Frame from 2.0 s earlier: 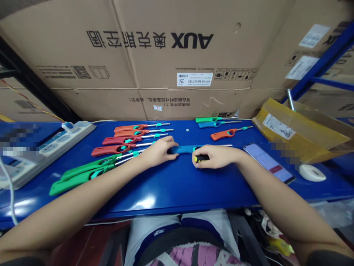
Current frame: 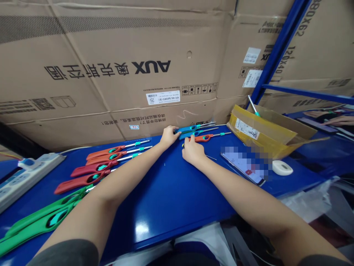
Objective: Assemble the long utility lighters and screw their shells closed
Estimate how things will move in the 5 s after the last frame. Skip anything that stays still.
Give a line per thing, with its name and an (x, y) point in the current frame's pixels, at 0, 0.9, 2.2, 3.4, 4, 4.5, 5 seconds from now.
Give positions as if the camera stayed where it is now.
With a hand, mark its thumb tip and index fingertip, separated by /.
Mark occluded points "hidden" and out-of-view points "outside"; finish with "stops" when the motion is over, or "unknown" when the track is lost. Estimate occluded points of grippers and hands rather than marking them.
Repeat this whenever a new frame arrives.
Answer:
orange lighter body shell: (204, 138) (193, 141) (163, 179) (168, 184) (171, 187) (170, 196) (162, 197)
clear lighter gas tank: hidden hidden hidden hidden (163, 179) (162, 181) (155, 181)
teal lighter trigger: (206, 137) hidden hidden (174, 177) (177, 180) (176, 182) (172, 181)
left hand: (182, 131)/(179, 127) (195, 145)/(194, 140) (157, 188)/(158, 184) (160, 191)/(165, 191) (159, 194)/(163, 196) (159, 191)/(166, 187) (151, 184)/(156, 183)
right hand: (184, 149)/(186, 141) (197, 132)/(201, 125) (169, 182)/(171, 176) (175, 181)/(171, 183) (179, 173)/(178, 176) (182, 180)/(177, 180) (175, 177)/(171, 176)

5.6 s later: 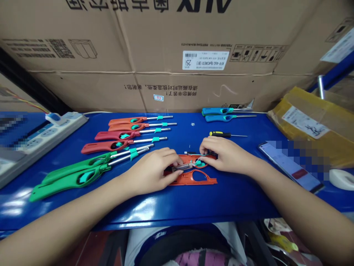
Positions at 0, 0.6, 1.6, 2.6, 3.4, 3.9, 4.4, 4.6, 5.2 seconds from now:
orange lighter body shell: (189, 180) (189, 180) (190, 192) (189, 180) stops
clear lighter gas tank: (181, 168) (182, 176) (183, 180) (182, 167) (182, 167) (180, 168) (180, 162) (180, 163) (178, 170)
metal lighter nozzle with wires: hidden (221, 166) (230, 169) (230, 169) (221, 163) (216, 164) (214, 163) (217, 161) (226, 156)
teal lighter trigger: (199, 163) (197, 158) (204, 153) (208, 146) (202, 160) hidden hidden hidden hidden
left hand: (182, 170)/(181, 169) (183, 168)/(184, 163) (184, 193)/(176, 182) (177, 161)/(180, 160) (185, 192)/(186, 183) (185, 171)/(186, 167) (184, 167)/(184, 162) (184, 167)/(188, 163) (181, 171)/(185, 170)
right hand: (201, 158)/(205, 157) (205, 168)/(210, 169) (204, 147)/(204, 148) (214, 146)/(211, 146) (199, 164)/(202, 166) (197, 167)/(199, 166) (194, 163)/(196, 164) (193, 164)/(196, 166) (197, 168)/(201, 171)

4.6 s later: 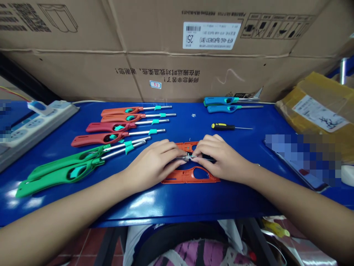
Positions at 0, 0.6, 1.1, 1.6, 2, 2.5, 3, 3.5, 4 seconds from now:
orange lighter body shell: (189, 176) (189, 176) (189, 176) (189, 176) (189, 176) (189, 176) (189, 176) (188, 168) (188, 167)
clear lighter gas tank: (179, 158) (176, 166) (174, 159) (177, 160) (177, 160) (177, 160) (178, 158) stops
metal lighter nozzle with wires: (221, 157) (232, 151) (235, 149) (234, 151) (233, 151) (233, 151) (233, 151) (234, 152) (234, 155)
left hand: (183, 162)/(187, 157) (180, 167)/(184, 165) (180, 160)/(184, 155) (184, 174)/(191, 150) (186, 176)/(190, 145) (187, 178)/(192, 148) (186, 190)/(193, 167) (180, 175)/(188, 166) (182, 172)/(183, 163)
right hand: (194, 159)/(196, 161) (197, 163)/(201, 167) (195, 162)/(198, 163) (195, 157)/(196, 157) (214, 140)/(212, 141) (198, 145)/(186, 137) (208, 140)/(208, 142) (215, 158)/(224, 156) (215, 162)/(221, 158)

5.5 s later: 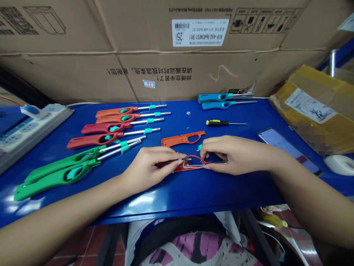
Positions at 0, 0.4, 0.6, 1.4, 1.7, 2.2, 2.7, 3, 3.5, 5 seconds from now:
teal lighter trigger: (200, 148) (200, 148) (200, 148) (200, 148) (200, 148) (200, 148) (200, 148) (199, 148) (191, 157) (188, 159)
left hand: (181, 162)/(189, 159) (182, 162)/(187, 159) (182, 162)/(186, 159) (179, 163)/(184, 160) (179, 163)/(184, 159) (180, 163)/(184, 160) (179, 162)/(183, 159) (177, 163)/(182, 161) stops
right hand: (210, 166)/(207, 165) (206, 164)/(204, 165) (207, 162)/(205, 165) (214, 162)/(215, 163) (214, 164)/(217, 165) (211, 160)/(216, 163) (208, 151)/(206, 145) (205, 150)/(209, 151) (201, 159)/(203, 161) (200, 163)/(200, 167)

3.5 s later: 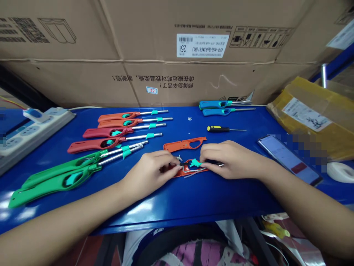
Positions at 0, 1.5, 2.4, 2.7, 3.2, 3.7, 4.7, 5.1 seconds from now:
left hand: (179, 167)/(181, 167) (183, 167)/(183, 166) (183, 172)/(189, 164) (183, 174)/(190, 164) (183, 174)/(189, 166) stops
right hand: (204, 165)/(205, 167) (202, 169)/(202, 173) (204, 166)/(206, 170) (204, 166)/(206, 170) (204, 167)/(205, 171) (205, 168)/(207, 173) (199, 168)/(201, 166) (197, 172)/(196, 168)

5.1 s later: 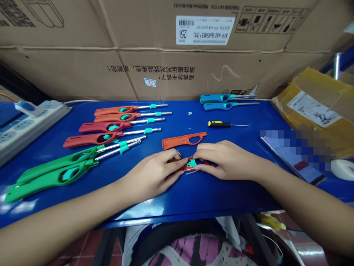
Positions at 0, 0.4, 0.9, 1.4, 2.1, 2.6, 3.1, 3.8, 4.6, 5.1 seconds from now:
clear lighter gas tank: (173, 154) (173, 154) (173, 154) (173, 154) (173, 154) (173, 154) (173, 154) (168, 154) (172, 152) (174, 161)
metal lighter nozzle with wires: hidden hidden (221, 163) (216, 160) (218, 164) (219, 161) (222, 157) (230, 155) (219, 162) (218, 161)
left hand: (182, 171)/(191, 164) (184, 171)/(189, 166) (180, 174)/(192, 163) (181, 175)/(192, 164) (181, 176)/(193, 168) (181, 175)/(194, 172) (180, 174)/(193, 171) (171, 155)/(174, 153) (176, 154)/(179, 152) (180, 165)/(185, 161)
right hand: (196, 168)/(196, 164) (193, 167)/(198, 159) (203, 161)/(206, 163) (197, 164)/(204, 162) (206, 168)/(204, 171) (211, 166)/(208, 167) (212, 162)/(213, 161) (197, 169)/(195, 171) (200, 166)/(201, 169) (203, 167)/(203, 168)

